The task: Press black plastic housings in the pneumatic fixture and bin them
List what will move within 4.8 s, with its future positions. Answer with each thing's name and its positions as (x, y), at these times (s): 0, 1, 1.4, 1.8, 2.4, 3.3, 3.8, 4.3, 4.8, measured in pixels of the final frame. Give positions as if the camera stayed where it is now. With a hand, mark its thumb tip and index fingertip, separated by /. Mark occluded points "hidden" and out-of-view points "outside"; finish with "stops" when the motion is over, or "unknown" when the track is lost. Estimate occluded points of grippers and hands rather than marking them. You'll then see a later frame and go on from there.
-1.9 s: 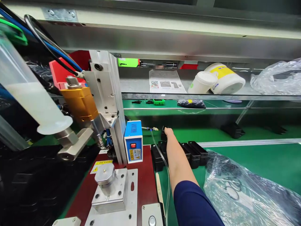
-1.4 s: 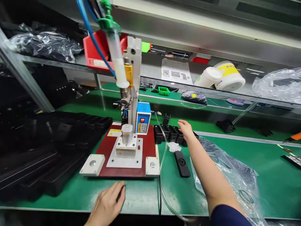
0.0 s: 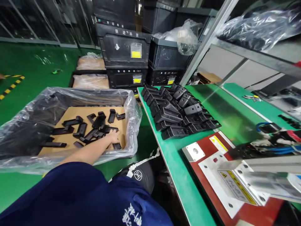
ribbed black plastic housing: hidden hidden outside outside (211, 218) outside (209, 225) outside outside

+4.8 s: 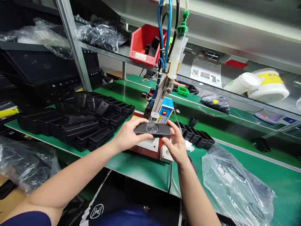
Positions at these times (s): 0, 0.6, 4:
ribbed black plastic housing: (152, 129) (156, 114) (148, 114)
left hand: (152, 136)/(149, 123) (150, 108)/(151, 108) (126, 158)/(132, 157)
right hand: (163, 137)/(168, 121) (163, 120)/(164, 114) (159, 121)/(157, 116)

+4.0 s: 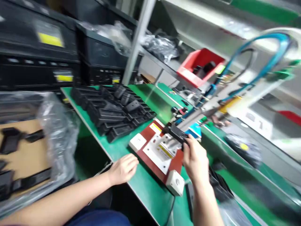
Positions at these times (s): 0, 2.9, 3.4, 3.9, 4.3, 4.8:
ribbed black plastic housing: (178, 134) hidden (189, 143) stops
black plastic housing with round socket: (190, 198) (190, 198) (192, 204) (191, 204) stops
right hand: (187, 147)/(186, 141) (163, 183)/(171, 184) (198, 215)/(204, 211) (193, 210)/(200, 208) (193, 209)/(200, 209) (193, 209)/(198, 207)

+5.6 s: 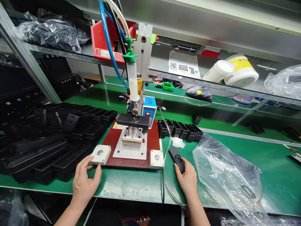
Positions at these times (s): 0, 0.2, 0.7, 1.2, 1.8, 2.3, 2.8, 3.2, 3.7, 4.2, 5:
black plastic housing with round socket: (177, 159) (178, 160) (177, 159) (178, 159) (182, 158) (142, 177) (132, 176) (134, 115) stops
left hand: (100, 164)/(94, 156) (100, 164)/(93, 156) (99, 164)/(93, 156) (99, 165)/(93, 156) (97, 169)/(86, 161) (146, 192)/(152, 165) (135, 187)/(135, 158) (133, 121)/(129, 108) (123, 109)/(129, 106) (122, 112)/(129, 108) (123, 110)/(127, 109)
right hand: (177, 164)/(181, 159) (177, 164)/(181, 159) (177, 164)/(180, 159) (177, 164)/(181, 159) (182, 166)/(187, 160) (149, 196)/(155, 170) (139, 188)/(138, 167) (140, 122)/(142, 108) (145, 111)/(141, 110) (149, 114)/(142, 110) (149, 111)/(141, 110)

